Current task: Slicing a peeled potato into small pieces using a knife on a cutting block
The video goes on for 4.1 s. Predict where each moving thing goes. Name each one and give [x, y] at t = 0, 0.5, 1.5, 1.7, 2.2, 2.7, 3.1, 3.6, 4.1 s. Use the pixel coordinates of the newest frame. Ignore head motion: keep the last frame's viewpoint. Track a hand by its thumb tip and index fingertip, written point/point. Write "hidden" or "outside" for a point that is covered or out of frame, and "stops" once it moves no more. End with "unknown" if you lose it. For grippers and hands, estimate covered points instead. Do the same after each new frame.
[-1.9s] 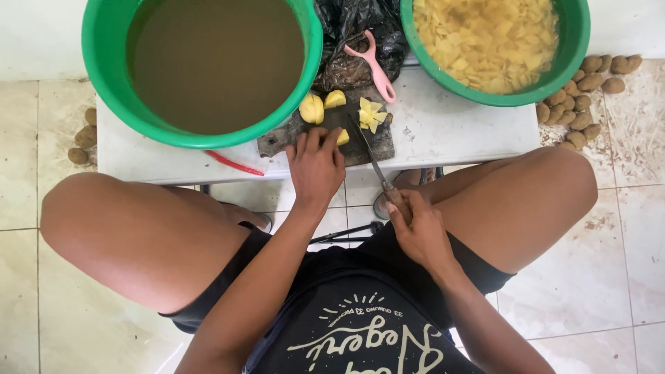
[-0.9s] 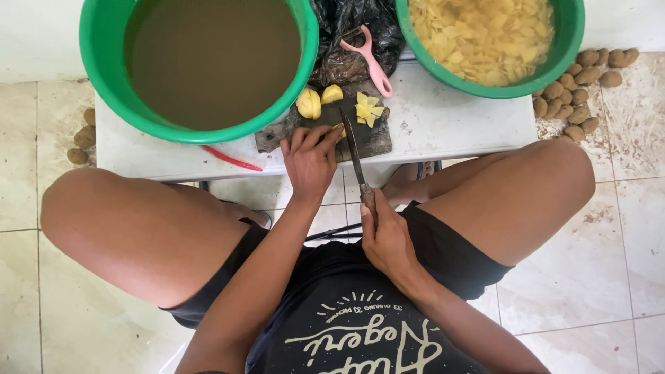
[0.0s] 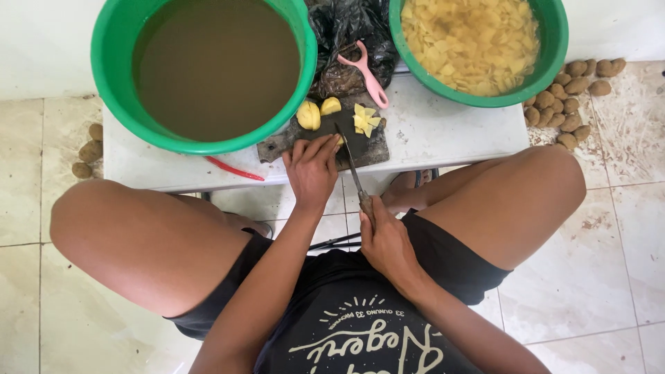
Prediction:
knife with wooden handle: [355, 178] [373, 179] [370, 186] [374, 180] [359, 182] [351, 174] [355, 182] [379, 171] [376, 175]
left hand: [336, 145]/[339, 140] [345, 154]/[347, 140] [339, 147]/[339, 142] [339, 145]/[340, 144] [339, 145]/[341, 144] [337, 143]/[341, 142] [338, 143]/[340, 143] [353, 150]/[353, 143] [349, 147]/[345, 131]
right hand: [361, 215]/[370, 197] [384, 215]/[390, 190] [380, 220]/[388, 199] [383, 216]/[389, 196] [370, 219]/[376, 198] [354, 213]/[363, 195] [361, 219]/[372, 201] [392, 212]/[399, 185] [391, 218]/[397, 191]

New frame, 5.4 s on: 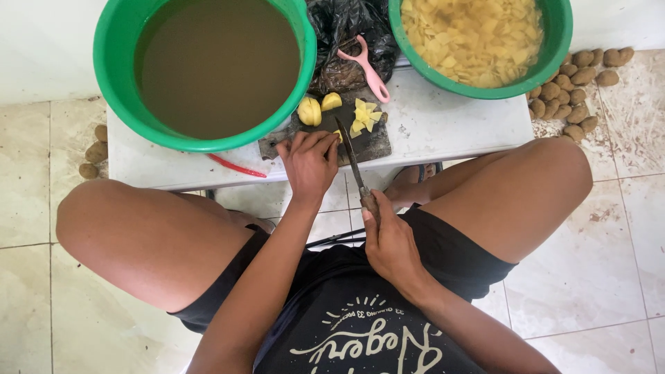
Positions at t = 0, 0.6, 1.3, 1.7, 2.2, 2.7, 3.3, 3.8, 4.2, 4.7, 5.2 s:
knife with wooden handle: [356, 173] [355, 173] [346, 164] [362, 172] [377, 170] [368, 175] [360, 169] [352, 174] [347, 174] [347, 172] [366, 171]
left hand: [337, 138]/[338, 137] [338, 137]/[339, 137] [335, 136]/[336, 134] [333, 138]/[337, 134] [357, 136]/[356, 129] [334, 144]/[334, 136] stops
right hand: [366, 211]/[373, 190] [362, 212]/[369, 192] [350, 207]/[362, 188] [375, 211]/[384, 187] [393, 208]/[398, 181] [378, 214]/[385, 193] [371, 213]/[378, 192] [359, 214]/[369, 192] [351, 216]/[362, 192] [351, 212]/[361, 191] [372, 210]/[379, 188]

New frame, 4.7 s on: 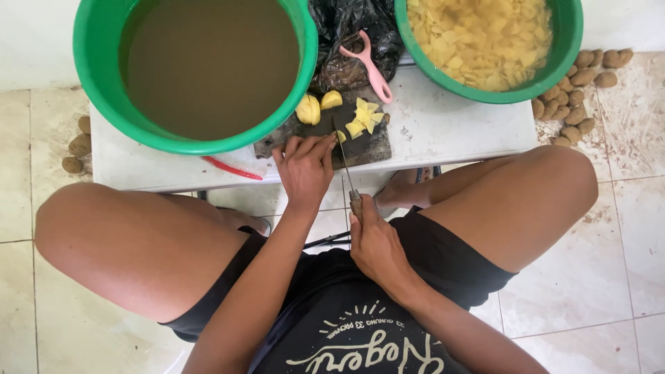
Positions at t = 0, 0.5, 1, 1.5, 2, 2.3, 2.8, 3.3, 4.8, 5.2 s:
knife with wooden handle: [348, 176] [369, 176] [351, 179] [346, 179] [364, 179] [378, 174] [380, 179] [387, 177] [353, 174] [349, 171]
left hand: [332, 139]/[335, 137] [335, 143]/[334, 139] [332, 144]/[335, 141] [331, 142]/[334, 139] [332, 142]/[333, 138] [362, 150]/[354, 141] [339, 150]/[335, 139] [357, 136]/[355, 130] [334, 141]/[335, 139] [332, 141]/[335, 138]
right hand: [352, 218]/[362, 196] [374, 218]/[382, 193] [357, 222]/[365, 198] [347, 222]/[358, 201] [374, 222]/[381, 196] [393, 217]/[397, 185] [395, 223]/[398, 194] [404, 224]/[410, 193] [362, 216]/[369, 190] [356, 218]/[365, 192]

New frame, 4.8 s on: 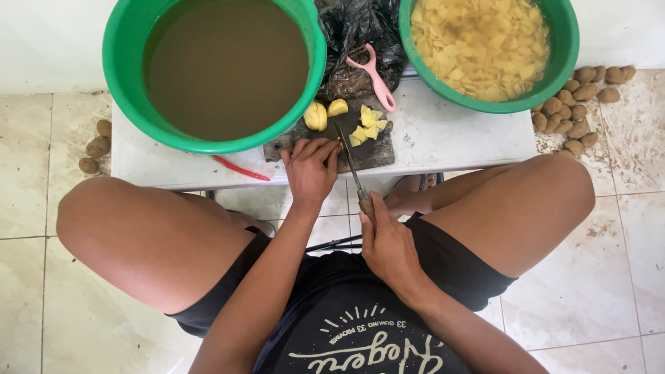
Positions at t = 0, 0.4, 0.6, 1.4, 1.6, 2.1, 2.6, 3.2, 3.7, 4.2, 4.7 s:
knife with wooden handle: [355, 177] [352, 174] [350, 172] [382, 171] [381, 179] [372, 185] [365, 185] [372, 183] [364, 180] stops
right hand: [363, 217]/[371, 192] [358, 219]/[367, 194] [356, 218]/[364, 197] [391, 216]/[398, 188] [393, 222]/[397, 196] [383, 225]/[388, 201] [376, 226]/[381, 202] [380, 224]/[386, 199] [371, 220]/[378, 195] [369, 221]/[376, 196] [366, 221]/[374, 196]

